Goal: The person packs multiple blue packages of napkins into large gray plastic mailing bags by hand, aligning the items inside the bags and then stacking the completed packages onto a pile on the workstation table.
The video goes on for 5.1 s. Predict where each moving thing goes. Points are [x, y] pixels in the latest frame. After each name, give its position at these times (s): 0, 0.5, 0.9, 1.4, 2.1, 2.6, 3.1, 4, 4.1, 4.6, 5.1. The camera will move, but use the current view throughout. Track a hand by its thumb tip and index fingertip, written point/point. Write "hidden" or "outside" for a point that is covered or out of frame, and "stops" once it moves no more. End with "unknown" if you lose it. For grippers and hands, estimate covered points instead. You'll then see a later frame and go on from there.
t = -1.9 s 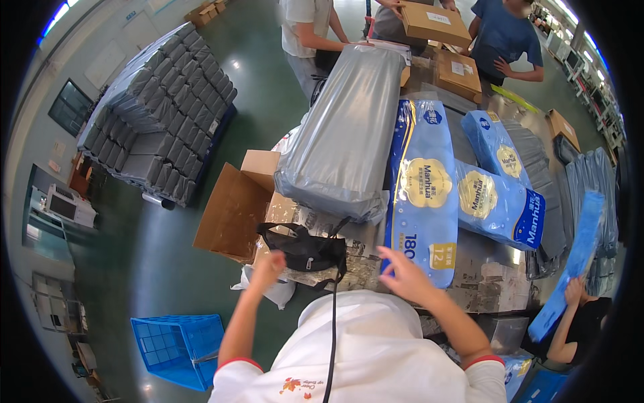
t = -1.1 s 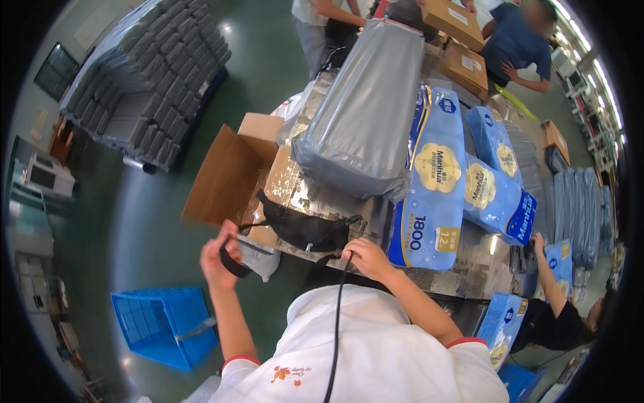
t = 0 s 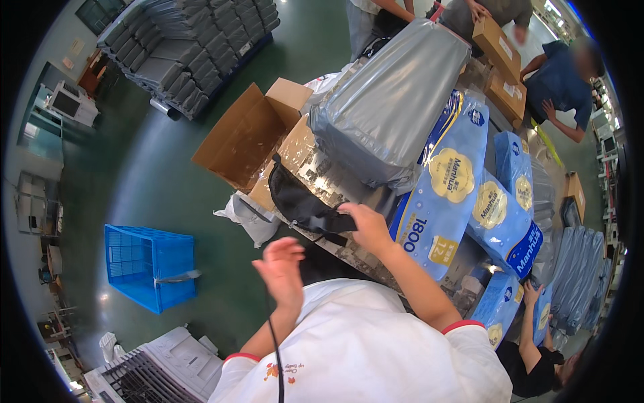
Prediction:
black waist bag: [302, 205] [281, 213] [268, 226] [276, 235] [241, 325] hidden hidden hidden hidden hidden hidden
left hand: [253, 261]/[285, 242] [146, 275]/[143, 258] [262, 137]/[252, 156] [252, 188]/[255, 187] [232, 334]/[224, 342] [260, 260]/[255, 269] [254, 205]/[245, 211] [242, 224]/[228, 216] [251, 221]/[237, 222] [264, 233]/[262, 231] [304, 237]/[309, 231]
right hand: [355, 226]/[345, 210] [325, 193]/[317, 217] [278, 263]/[284, 268] [285, 317]/[278, 311] [399, 305]/[400, 310] [376, 312]/[373, 315] [349, 327]/[346, 330] [422, 300]/[410, 299] [426, 298]/[414, 297] [427, 286]/[415, 292] [418, 285]/[406, 290]

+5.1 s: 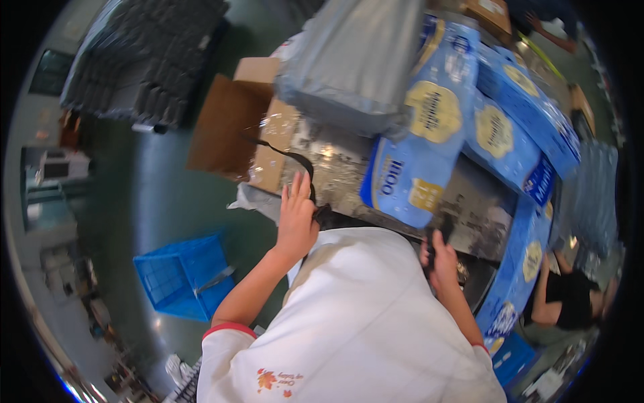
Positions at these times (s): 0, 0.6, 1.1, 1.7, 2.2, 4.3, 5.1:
blue napkin pack marked 1800: [428, 121] [428, 121] [428, 121] [428, 121] [428, 121] [486, 127] [489, 125]
blue Manhua napkin pack: [523, 101] [523, 101] [523, 101] [523, 101] [523, 101] [505, 83] [519, 89]
left hand: [306, 214]/[308, 207] [318, 205]/[324, 204] [317, 203]/[314, 207] [375, 237]/[373, 228] [373, 258]/[379, 236] [412, 160]/[419, 161] [362, 230]/[346, 234]
right hand: [439, 231]/[427, 239] [446, 229]/[433, 239] [436, 236]/[428, 246] [395, 232]/[389, 239] [382, 234]/[376, 239] [531, 68]/[532, 66] [439, 245]/[433, 256]

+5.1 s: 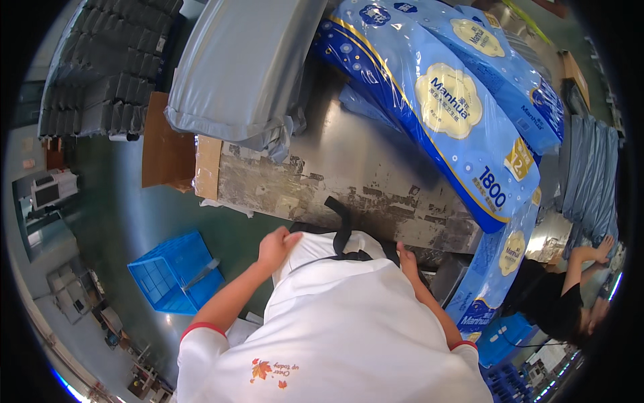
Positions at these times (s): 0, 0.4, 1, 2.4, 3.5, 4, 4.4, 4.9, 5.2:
left hand: [300, 235]/[287, 238] [317, 223]/[311, 218] [313, 263]/[312, 253] [332, 255]/[337, 257] [329, 251]/[326, 250] [333, 259]/[331, 263] [338, 259]/[333, 261] [340, 253]/[336, 258] [336, 258]/[337, 263]
right hand: [398, 242]/[393, 252] [403, 233]/[402, 243] [350, 275]/[354, 257] [364, 272]/[370, 255] [336, 264]/[345, 248] [341, 271]/[346, 252] [345, 274]/[351, 253] stops

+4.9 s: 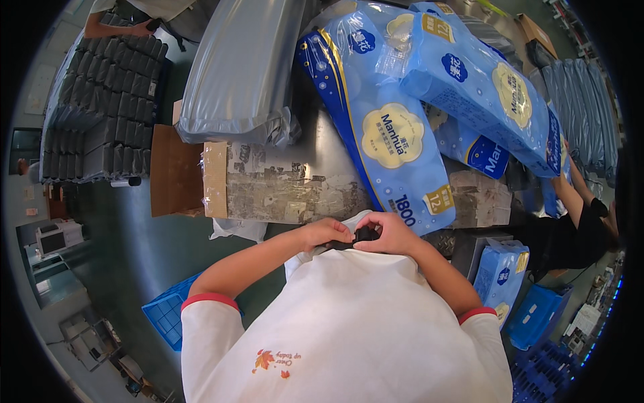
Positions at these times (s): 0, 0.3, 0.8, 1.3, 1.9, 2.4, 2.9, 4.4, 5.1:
left hand: [352, 238]/[349, 244] [349, 240]/[350, 246] [320, 213]/[326, 213] [337, 247]/[328, 243] [336, 248]/[332, 242] [346, 245]/[338, 242] [338, 241]/[335, 240] [336, 251]/[341, 242] [338, 254]/[344, 222]
right hand: [360, 249]/[362, 232] [363, 252]/[365, 235] [359, 239]/[363, 230] [349, 245]/[354, 232] [358, 258]/[361, 239] [361, 239]/[358, 227] [356, 237]/[353, 227] [366, 234]/[366, 243] [361, 244]/[354, 246]

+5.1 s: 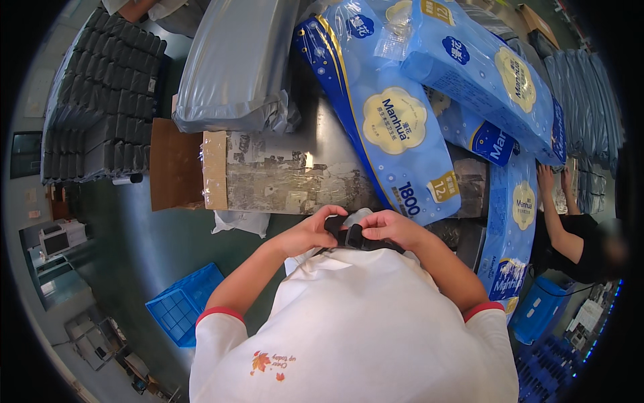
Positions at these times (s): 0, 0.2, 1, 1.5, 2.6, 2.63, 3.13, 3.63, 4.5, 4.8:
blue napkin pack marked 1800: [388, 123] [388, 123] [388, 123] [380, 126] [404, 100] [404, 102] [384, 128] [372, 144] [450, 25] [449, 4]
blue Manhua napkin pack: [496, 84] [496, 84] [496, 84] [496, 84] [502, 71] [501, 73] [454, 103] [448, 83] [432, 70] [414, 89]
left hand: [340, 242]/[345, 210] [341, 242]/[353, 208] [273, 238]/[275, 233] [338, 122]/[357, 125] [386, 108]/[404, 106] [383, 109]/[402, 106] [381, 107]/[399, 109] [376, 123]/[394, 127] [434, 40]/[435, 44] [408, 122]/[413, 130]
right hand: [363, 232]/[357, 234] [366, 228]/[360, 231] [366, 235]/[363, 223] [442, 133]/[432, 138] [537, 55]/[538, 60] [537, 60]/[536, 66] [486, 75]/[489, 67] [469, 76]/[465, 47] [475, 32]/[479, 11] [488, 56]/[482, 40]

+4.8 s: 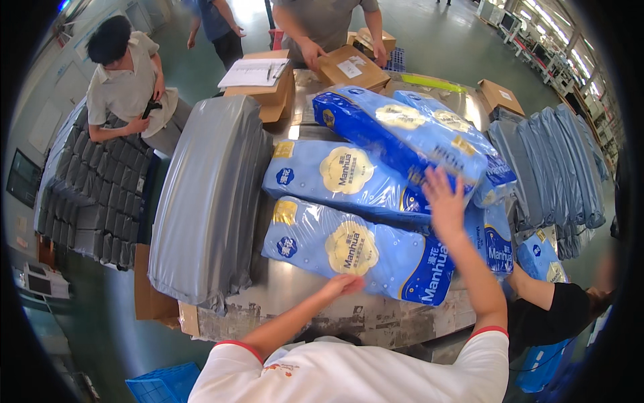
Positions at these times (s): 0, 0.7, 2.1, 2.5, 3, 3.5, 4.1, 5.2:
blue napkin pack marked 1800: [401, 136] [357, 106] stops
blue Manhua napkin pack: [347, 176] [347, 176] [346, 176] [346, 197] [333, 260] [338, 260] [338, 260] [309, 323]
flat gray plastic mailing bags: [314, 133] [314, 133] [314, 133] [314, 133] [314, 133] [342, 161] [336, 157] [328, 202]
left hand: [354, 275]/[361, 278] [332, 255]/[349, 253] [306, 206]/[290, 204] [313, 211]/[327, 208] [311, 261]/[298, 242] [297, 209]/[292, 197] [301, 220]/[294, 223] [273, 231]/[283, 228]
right hand: [435, 200]/[428, 183] [367, 245]/[376, 230] [366, 178]/[369, 163] [355, 183]/[372, 171] [347, 281]/[360, 277] [375, 198]/[379, 187] [373, 220]/[379, 220] [358, 283]/[360, 276]

